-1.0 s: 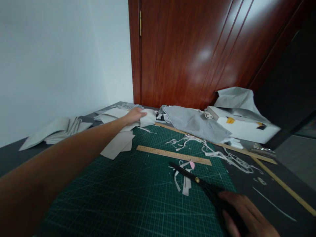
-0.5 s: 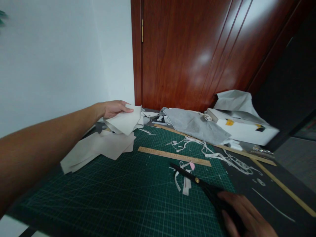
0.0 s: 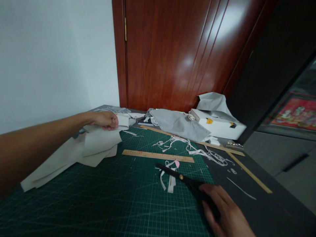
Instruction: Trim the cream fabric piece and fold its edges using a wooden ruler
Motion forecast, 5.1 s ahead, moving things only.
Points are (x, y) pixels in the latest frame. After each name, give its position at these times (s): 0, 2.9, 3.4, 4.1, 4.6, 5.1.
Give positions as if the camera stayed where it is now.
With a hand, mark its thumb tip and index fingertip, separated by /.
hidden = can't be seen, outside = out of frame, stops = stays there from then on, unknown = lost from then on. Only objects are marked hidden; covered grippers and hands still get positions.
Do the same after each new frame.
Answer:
large cream fabric piece: (191, 117) (191, 117) (187, 103) (173, 60) (127, 173) (141, 167)
left hand: (122, 121)/(121, 120) (174, 127)/(178, 125) unknown

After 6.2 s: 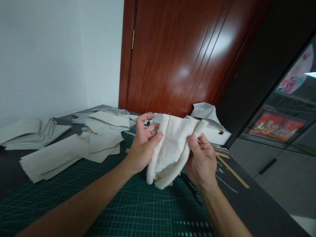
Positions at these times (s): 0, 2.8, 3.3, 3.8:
large cream fabric piece: (172, 148) (175, 127) (155, 135) (146, 158)
left hand: (165, 135)/(161, 121) (151, 86)/(152, 97) (142, 104)/(138, 107) unknown
right hand: (190, 135)/(188, 136) (223, 88)/(214, 107) (181, 114)/(178, 117) (166, 147)/(167, 144)

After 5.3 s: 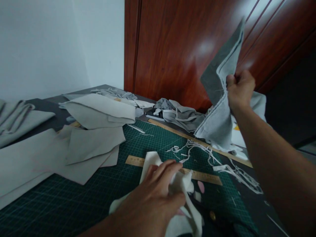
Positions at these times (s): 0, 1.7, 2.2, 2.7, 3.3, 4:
large cream fabric piece: (180, 197) (162, 226) stops
flat grey fabric panel: (221, 92) (171, 153) stops
crumpled grey fabric piece: (187, 117) hidden (199, 121) stops
white and grey fabric piece: hidden (184, 112) (181, 111) (195, 97) hidden hidden
left hand: (178, 209)/(180, 207) (172, 202)/(168, 192) (172, 203)/(167, 193) (171, 202)/(168, 195) (179, 152)/(165, 125) (150, 135)/(142, 160)

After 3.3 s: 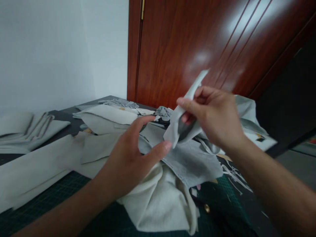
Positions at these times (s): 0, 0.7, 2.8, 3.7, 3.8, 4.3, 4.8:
white and grey fabric piece: (184, 113) (144, 169) (166, 156) (166, 156) (153, 186) stops
black and cream fabric piece: (165, 122) (165, 122) (165, 122) (167, 107) (167, 103) (133, 130) (144, 114)
left hand: (171, 146)/(162, 127) (150, 133)/(144, 150) (161, 204)/(178, 186) (170, 194)/(171, 162) (163, 160)/(155, 137) (142, 130)/(146, 133) (112, 109)/(113, 115)
right hand: (178, 100)/(188, 104) (168, 128)/(175, 143) (173, 107)/(175, 103) unknown

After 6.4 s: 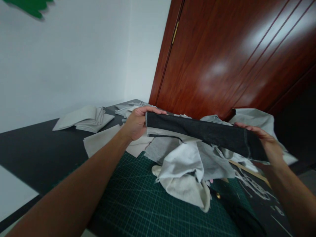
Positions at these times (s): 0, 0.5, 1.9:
black and cream fabric piece: (200, 132) (184, 136) (209, 136)
left hand: (159, 117)/(159, 113) (157, 119)/(153, 115) (187, 188)/(195, 167)
right hand: (243, 132)/(247, 130) (213, 117)/(219, 118) (194, 124)/(195, 121)

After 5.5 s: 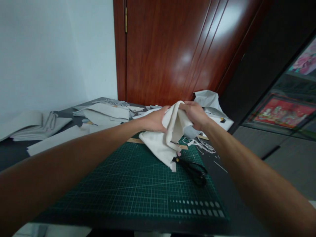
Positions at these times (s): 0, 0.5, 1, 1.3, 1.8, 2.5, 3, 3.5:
large cream fabric piece: (169, 134) (181, 105) (176, 130) (172, 130) (171, 136) (164, 135) (155, 172) (161, 169)
left hand: (168, 132)/(173, 109) (177, 117)/(177, 110) (155, 119)/(160, 117) (154, 122)/(160, 118) (145, 119)/(146, 115) (130, 141)/(131, 137) (139, 180)/(134, 182) (151, 181)/(159, 163)
right hand: (174, 102)/(171, 110) (189, 74)/(197, 77) (207, 98)/(208, 106) (203, 105)/(207, 103) (196, 115)/(198, 117) (197, 150)/(198, 150) (174, 193)/(174, 195) (173, 181)/(166, 175)

